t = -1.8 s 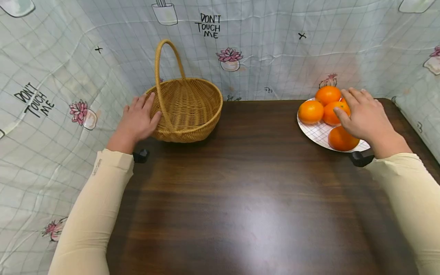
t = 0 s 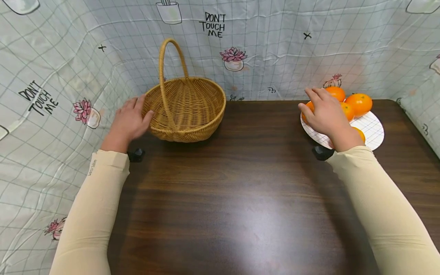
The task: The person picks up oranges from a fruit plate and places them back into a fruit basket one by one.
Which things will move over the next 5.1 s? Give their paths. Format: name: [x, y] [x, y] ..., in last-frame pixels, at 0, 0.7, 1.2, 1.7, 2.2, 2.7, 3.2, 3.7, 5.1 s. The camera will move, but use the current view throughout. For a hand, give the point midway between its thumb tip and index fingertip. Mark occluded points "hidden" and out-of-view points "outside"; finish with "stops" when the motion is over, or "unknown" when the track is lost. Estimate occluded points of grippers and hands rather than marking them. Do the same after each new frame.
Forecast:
wicker basket: [185, 110] [185, 110] [185, 110] [185, 110] [185, 110] [185, 110] [183, 109] [183, 109] [214, 109]
left hand: [151, 101] [147, 104] [146, 103] [146, 102] [144, 100] [140, 100] [142, 103] [143, 106] [173, 106]
right hand: [303, 95] [281, 99] [267, 99] [255, 102] [242, 103] [232, 101] unknown

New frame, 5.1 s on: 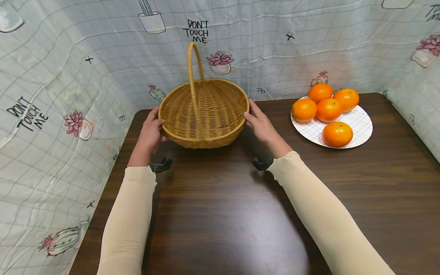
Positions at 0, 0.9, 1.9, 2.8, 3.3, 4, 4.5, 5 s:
wicker basket: [203, 113] [231, 112] [240, 110] stops
orange: [338, 134] [338, 134] [338, 134] [338, 134] [336, 134] [329, 129] [321, 117] [313, 107]
left hand: [164, 112] [190, 110] [201, 109] stops
right hand: [248, 106] [276, 104] [286, 102] [329, 115] [325, 129] [318, 123] [312, 111] [306, 102]

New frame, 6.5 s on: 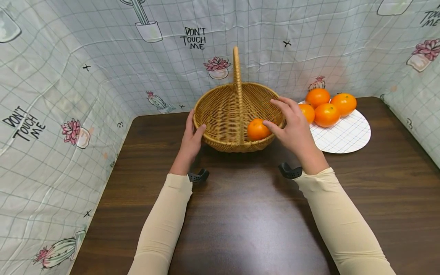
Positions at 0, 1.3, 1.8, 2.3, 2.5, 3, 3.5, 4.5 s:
orange: [258, 130] [216, 123] stops
orange: [305, 114] [305, 114] [305, 114] [299, 115] [298, 115] [298, 114] [297, 110] [296, 98]
right hand: [268, 113] [289, 106] [292, 107] [292, 112] [292, 114] [294, 115] [293, 111] [296, 96]

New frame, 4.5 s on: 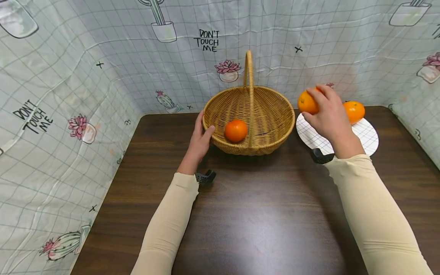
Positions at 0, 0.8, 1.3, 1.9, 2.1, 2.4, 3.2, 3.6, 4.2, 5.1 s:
orange: [309, 102] [295, 95] [285, 99] [257, 127] stops
right hand: [305, 102] [292, 100] [283, 105] [282, 111] [284, 112] [291, 112] [308, 112] [315, 111] [323, 113] [326, 119]

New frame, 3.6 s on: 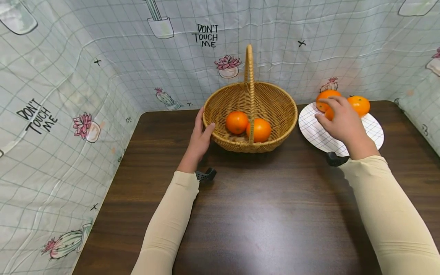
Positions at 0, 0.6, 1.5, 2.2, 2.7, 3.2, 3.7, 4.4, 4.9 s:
orange: [335, 115] [335, 115] [335, 118] [334, 118] [334, 114] [329, 105] [324, 102] [314, 100] [302, 100]
right hand: [318, 107] [326, 109] [330, 115] [330, 116] [329, 110] [325, 104] [320, 99] [311, 98] [300, 98]

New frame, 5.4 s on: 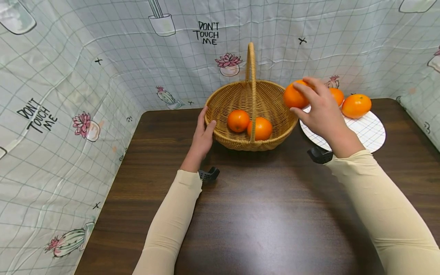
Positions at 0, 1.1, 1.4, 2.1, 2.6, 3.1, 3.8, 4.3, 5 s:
orange: [297, 96] [257, 109] stops
right hand: [292, 98] [285, 103] [288, 104] [308, 102] [319, 98] [333, 99] [346, 101] [349, 103] [352, 106]

